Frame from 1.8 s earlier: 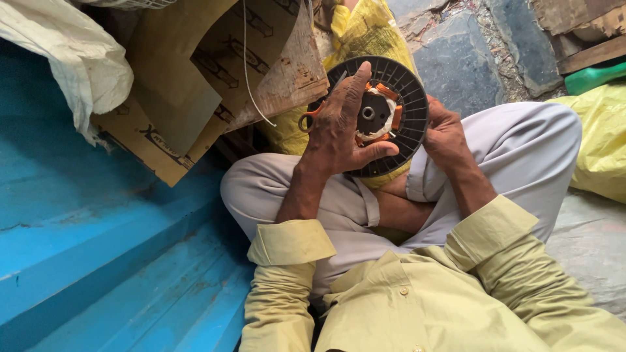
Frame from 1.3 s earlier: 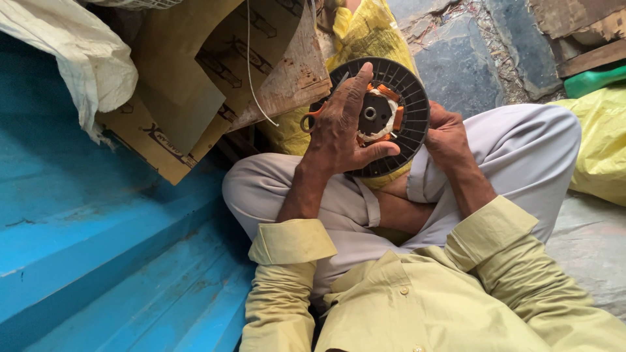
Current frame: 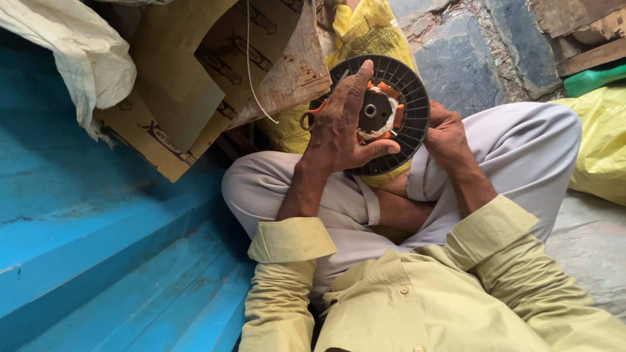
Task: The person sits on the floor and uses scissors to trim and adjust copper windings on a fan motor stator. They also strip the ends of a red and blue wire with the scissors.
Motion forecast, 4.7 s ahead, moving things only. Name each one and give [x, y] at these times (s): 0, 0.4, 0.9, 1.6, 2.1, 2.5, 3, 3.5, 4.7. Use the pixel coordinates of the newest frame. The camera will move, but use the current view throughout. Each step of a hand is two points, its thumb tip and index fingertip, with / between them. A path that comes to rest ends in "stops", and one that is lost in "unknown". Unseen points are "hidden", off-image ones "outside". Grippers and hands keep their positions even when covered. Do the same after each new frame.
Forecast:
black ribbed plastic spool: [377, 115] [377, 115] [375, 115] [373, 114] [369, 117] [366, 122] [364, 122] [367, 118] [376, 116]
left hand: [399, 154]/[365, 66] [400, 155]/[365, 65] [398, 155]/[364, 65] [394, 150]/[364, 62] [381, 140]/[353, 59] [387, 148]/[361, 74] [390, 148]/[366, 80] [379, 110]/[370, 95] [392, 145]/[367, 70]
right hand: [408, 127]/[404, 117] [410, 127]/[407, 119] [407, 126]/[403, 116] [441, 96]/[444, 87] [390, 138]/[394, 132] [404, 136]/[406, 133] [418, 130]/[420, 126] [447, 113]/[451, 108] [429, 113]/[415, 116]

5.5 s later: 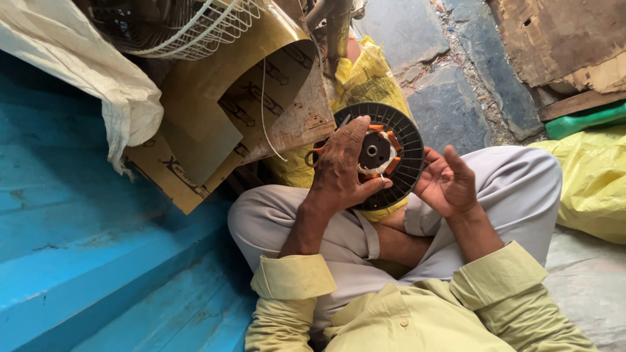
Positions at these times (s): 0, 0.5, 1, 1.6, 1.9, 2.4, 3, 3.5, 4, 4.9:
copper-wound fan motor stator: [374, 152] [373, 152] [374, 151] [373, 150] [373, 152] [374, 156] [380, 190] [380, 190] [380, 190] [353, 137]
left hand: [390, 184]/[365, 118] [390, 184]/[364, 118] [391, 183]/[364, 117] [390, 184]/[364, 118] [389, 185]/[364, 119] [389, 193]/[361, 131] [372, 328]/[348, 272] [378, 238]/[368, 218] [362, 164]/[358, 154] [363, 179]/[359, 171]
right hand: [451, 148]/[410, 149] [428, 155]/[404, 149] [421, 160]/[400, 151] [416, 161]/[398, 155] [414, 163]/[398, 155] [422, 171]/[434, 151] [518, 267]/[559, 238] [499, 267]/[528, 247] [480, 206]/[498, 186] [384, 176]/[383, 163]

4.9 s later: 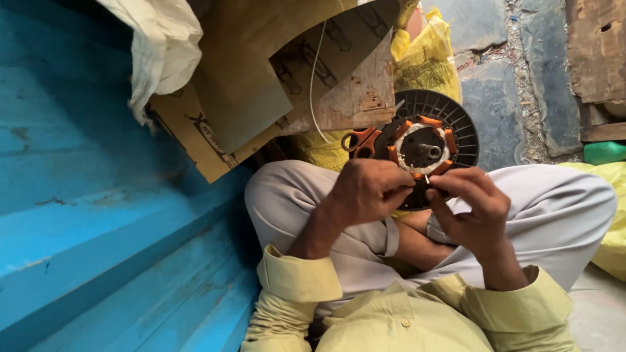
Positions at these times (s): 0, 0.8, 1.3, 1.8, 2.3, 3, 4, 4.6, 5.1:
left hand: [410, 191]/[409, 182] [431, 185]/[425, 177] [387, 172]/[390, 163] [400, 179]/[399, 169] [404, 183]/[401, 162] [406, 166]/[408, 155] [387, 156]/[397, 142] [418, 140]/[414, 128] [410, 135]/[412, 129]
right hand: [431, 192]/[437, 179] [432, 181]/[439, 178] [417, 179]/[429, 165] [432, 175]/[437, 170] [443, 174]/[447, 168] [410, 164]/[416, 159] [477, 156]/[494, 152] [455, 155]/[461, 146] [453, 155]/[459, 150]

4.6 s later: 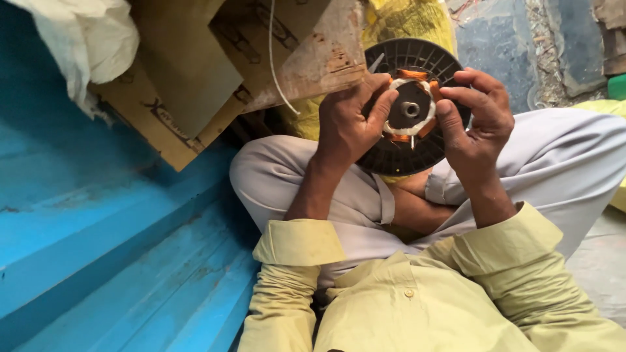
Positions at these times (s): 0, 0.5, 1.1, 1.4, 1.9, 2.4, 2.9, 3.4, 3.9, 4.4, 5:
left hand: [394, 93]/[388, 80] [385, 88]/[386, 81] [378, 91]/[376, 80] [385, 93]/[380, 84] [365, 125]/[384, 113] [369, 128]/[385, 122] [353, 126]/[384, 107] [361, 136]/[364, 122] [379, 147]/[376, 138] [380, 143]/[378, 135] [378, 144]/[378, 133]
right hand: [440, 104]/[446, 93] [437, 105]/[443, 98] [425, 116]/[426, 112] [421, 125]/[424, 118] [413, 140]/[412, 127] [415, 145]/[413, 131] [414, 146]/[412, 131] [413, 160]/[417, 141] [421, 140]/[429, 137] [382, 154]/[393, 136] [387, 135]/[391, 136]

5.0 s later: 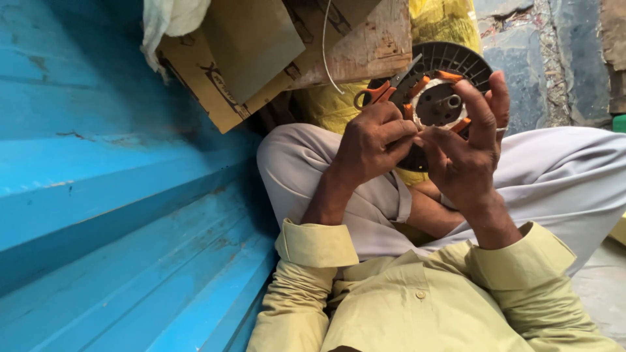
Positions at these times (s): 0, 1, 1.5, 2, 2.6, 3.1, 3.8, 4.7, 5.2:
copper-wound fan motor stator: [438, 104] [432, 108] [432, 108] [433, 111] [441, 102] [441, 106] [435, 110] [426, 57] [426, 57]
black ribbed plastic spool: [432, 106] [432, 106] [432, 106] [443, 113] [444, 104] [442, 110] [446, 112] [433, 79] [433, 79]
orange-handled scissors: [387, 87] [387, 87] [387, 87] [374, 93] [386, 101] [359, 122] hidden hidden [377, 62]
left hand: [412, 140]/[414, 128] [418, 120]/[419, 110] [403, 110]/[419, 96] [386, 103]/[386, 82] [398, 108]/[394, 85] [445, 151]/[441, 69] [442, 160]/[418, 69] [433, 162]/[427, 81] [498, 205]/[553, 102]
right hand: [420, 133]/[424, 134] [463, 125]/[483, 111] [482, 123]/[512, 97] [486, 113]/[482, 98] [489, 106]/[497, 89] [479, 118]/[482, 98] [495, 108]/[495, 84] [520, 105]/[475, 89] [621, 141]/[584, 112]

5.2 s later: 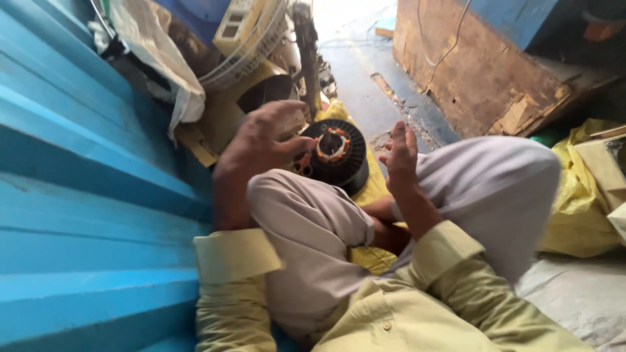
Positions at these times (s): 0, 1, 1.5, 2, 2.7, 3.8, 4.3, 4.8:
red and blue twisted wire: hidden hidden hidden hidden outside [512, 18] outside [392, 0]
left hand: [309, 146]/[298, 107] [281, 169]/[271, 141] [395, 143]/[389, 126] [433, 114]/[424, 114] [416, 120]/[412, 119] outside outside outside
right hand: [401, 125]/[395, 126] [411, 87]/[408, 87] [412, 16]/[422, 10] unknown

